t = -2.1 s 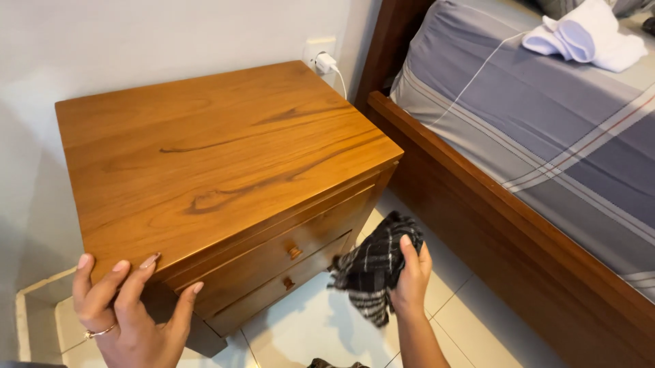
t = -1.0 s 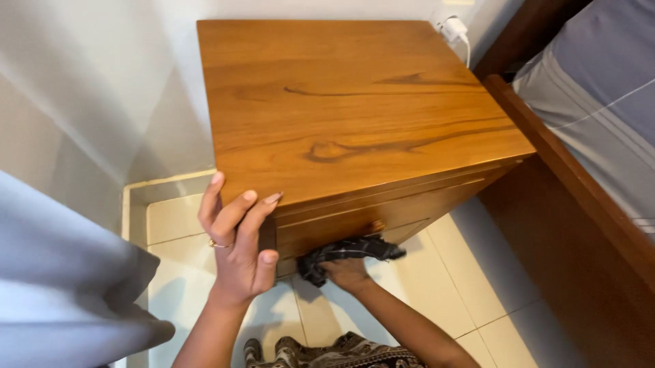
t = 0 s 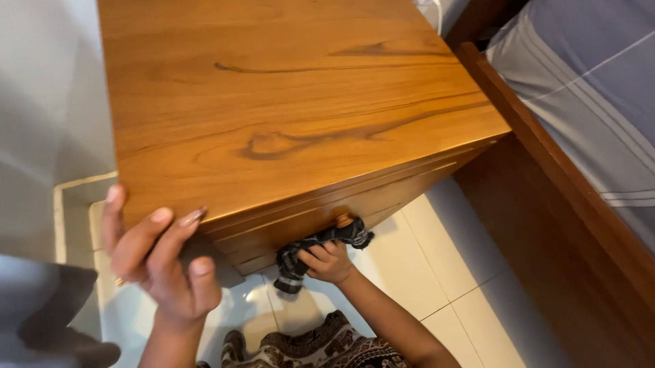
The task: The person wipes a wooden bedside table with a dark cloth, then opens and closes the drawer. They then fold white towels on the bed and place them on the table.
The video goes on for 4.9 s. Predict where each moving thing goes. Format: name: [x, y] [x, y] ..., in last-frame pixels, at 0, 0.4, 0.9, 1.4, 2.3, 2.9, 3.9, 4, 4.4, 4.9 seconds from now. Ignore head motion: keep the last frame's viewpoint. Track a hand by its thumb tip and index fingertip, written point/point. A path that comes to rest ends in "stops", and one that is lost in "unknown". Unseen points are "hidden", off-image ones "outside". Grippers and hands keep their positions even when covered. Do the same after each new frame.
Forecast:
dark plaid cloth: [317, 245] [383, 218] [281, 254] [340, 254] [400, 202] [359, 224] [265, 273] [260, 257] [231, 255] [148, 331]
left hand: [201, 256]/[193, 216] [196, 259]/[189, 223] [196, 251]/[195, 213] [205, 237]/[208, 211] [207, 238]/[199, 211] [202, 229]/[187, 203] [197, 272]/[212, 214] [185, 279]/[203, 222] [114, 360]/[115, 303] [114, 312]/[66, 277]
right hand: [305, 261]/[301, 253] [358, 218]/[376, 211] [241, 274]/[230, 268] [335, 254]/[332, 244] [377, 204]/[382, 189] [351, 220]/[354, 214] [235, 269]/[228, 240] [234, 269]/[225, 243] [233, 283]/[224, 273] [111, 332]/[84, 310]

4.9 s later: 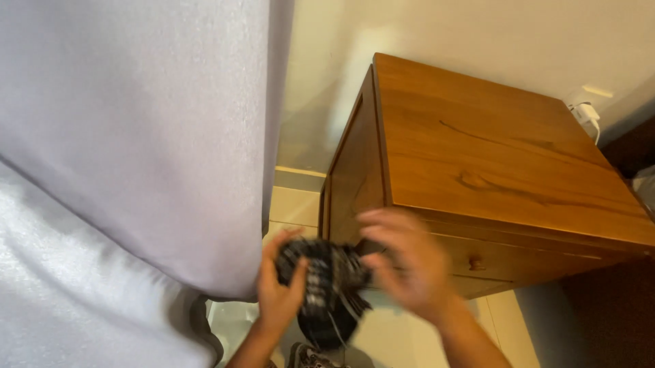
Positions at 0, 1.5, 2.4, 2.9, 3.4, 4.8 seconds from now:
dark plaid cloth: [322, 286] [336, 168] [340, 183] [376, 209] hidden [350, 224]
left hand: [307, 264]/[285, 231] [353, 187]/[352, 155] [343, 207]/[340, 185] [381, 221]/[382, 176] [351, 323]/[349, 285] [374, 282]/[356, 228]
right hand: [365, 254]/[370, 231] [476, 212]/[458, 194] [488, 196]/[469, 182] [437, 205]/[426, 182] [432, 241]/[417, 194] [418, 230]/[404, 172]

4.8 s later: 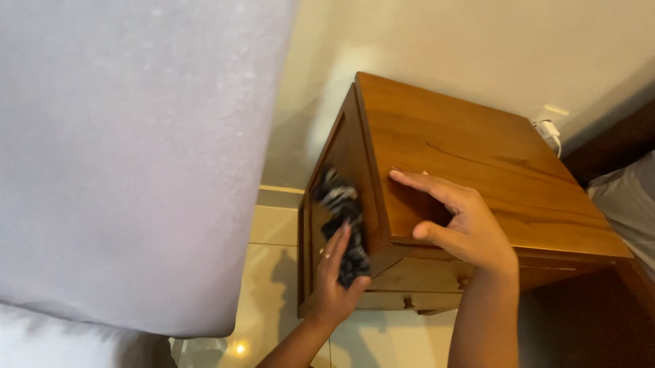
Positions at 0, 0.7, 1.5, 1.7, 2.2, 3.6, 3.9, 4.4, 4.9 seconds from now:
dark plaid cloth: [344, 223] [362, 225] [503, 244] [540, 254] [495, 252] [574, 255] [520, 249] [535, 175] [520, 153]
left hand: [367, 276]/[348, 226] [356, 256]/[354, 213] [466, 187]/[471, 160] [463, 214]/[460, 185] [442, 218]/[445, 198] [448, 217]/[449, 192] [453, 210]/[445, 181] [491, 187]/[483, 133] [462, 156]/[437, 111]
right hand: [410, 232]/[397, 179] [419, 215]/[401, 175] [463, 220]/[476, 191] [522, 216]/[522, 194] [458, 227]/[478, 195] [585, 226]/[590, 217] [500, 217]/[511, 192] [512, 135]/[522, 115] [498, 115]/[514, 106]

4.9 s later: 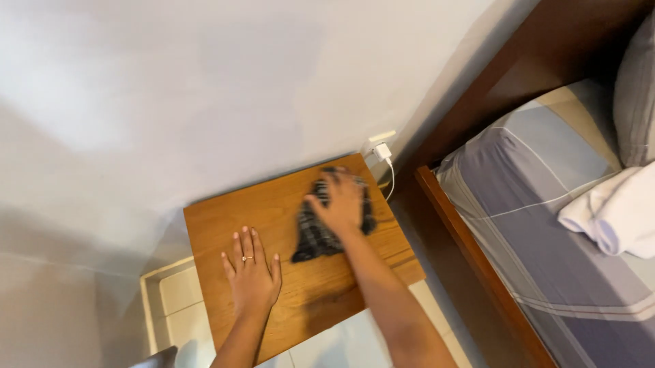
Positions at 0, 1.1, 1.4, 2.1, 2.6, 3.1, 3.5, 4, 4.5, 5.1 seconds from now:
dark plaid cloth: [330, 217] [384, 235] [395, 254] [362, 280] [318, 202] [349, 201] [332, 209] [382, 265] [271, 242] [390, 241]
left hand: [275, 257]/[251, 231] [271, 261]/[255, 234] [271, 261]/[254, 234] [271, 259]/[258, 232] [276, 264]/[261, 236] [275, 260]/[260, 233] [274, 263]/[260, 233] [271, 280]/[254, 256] [264, 302]/[236, 298] [251, 293]/[217, 283]
right hand: [307, 196]/[326, 171] [384, 201]/[406, 203] [400, 216]/[417, 225] [328, 270]/[341, 232] [292, 186]/[314, 160] [327, 183]/[350, 160] [306, 196]/[325, 167] [358, 242]/[381, 218] [242, 231]/[262, 197] [373, 217]/[392, 195]

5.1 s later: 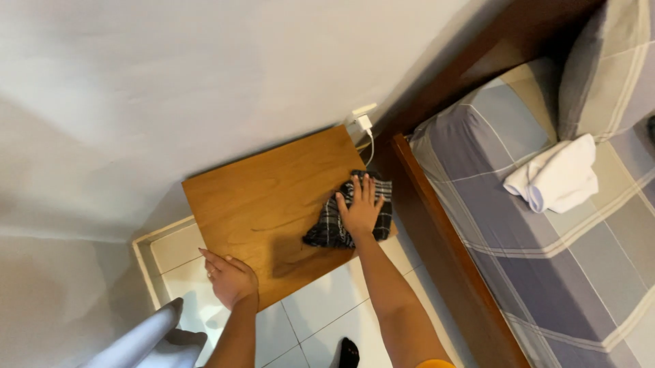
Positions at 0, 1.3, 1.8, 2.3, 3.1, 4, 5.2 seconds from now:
dark plaid cloth: [351, 215] [443, 331] [478, 255] [449, 160] outside outside outside
left hand: [230, 257]/[199, 249] [340, 309]/[333, 287] [444, 264]/[448, 209] [381, 200]/[377, 148] outside [526, 3]/outside [466, 114]/[474, 76]
right hand: [337, 194]/[356, 175] [440, 311]/[444, 300] [473, 261]/[474, 236] [486, 164]/[488, 133] outside outside [459, 201]/[457, 195]

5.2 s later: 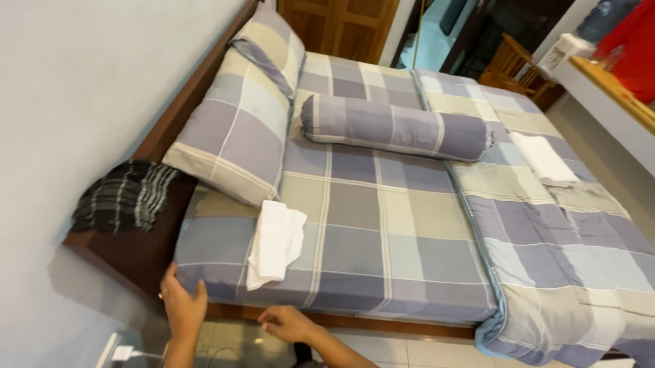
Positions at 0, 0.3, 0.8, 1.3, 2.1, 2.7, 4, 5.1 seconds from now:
white square towel with tag: [275, 241] [275, 241] [282, 233] [294, 199] [357, 206] [389, 255] [421, 239] [419, 214]
small folded white towel: [295, 233] [295, 233] [295, 233] [293, 238] [337, 245] [330, 228] stops
left hand: [199, 282]/[171, 265] [239, 295]/[227, 283] [271, 276]/[252, 268] [303, 204]/[290, 191] [356, 202]/[363, 185] [346, 239]/[343, 232] [380, 249]/[370, 242] [382, 241]/[382, 239]
right hand: [263, 327]/[260, 320] [278, 331]/[274, 324] [310, 287]/[306, 284] [325, 257]/[319, 259] [365, 204]/[365, 190] [432, 240]/[428, 237] [442, 247]/[440, 245] [441, 239]/[442, 245]

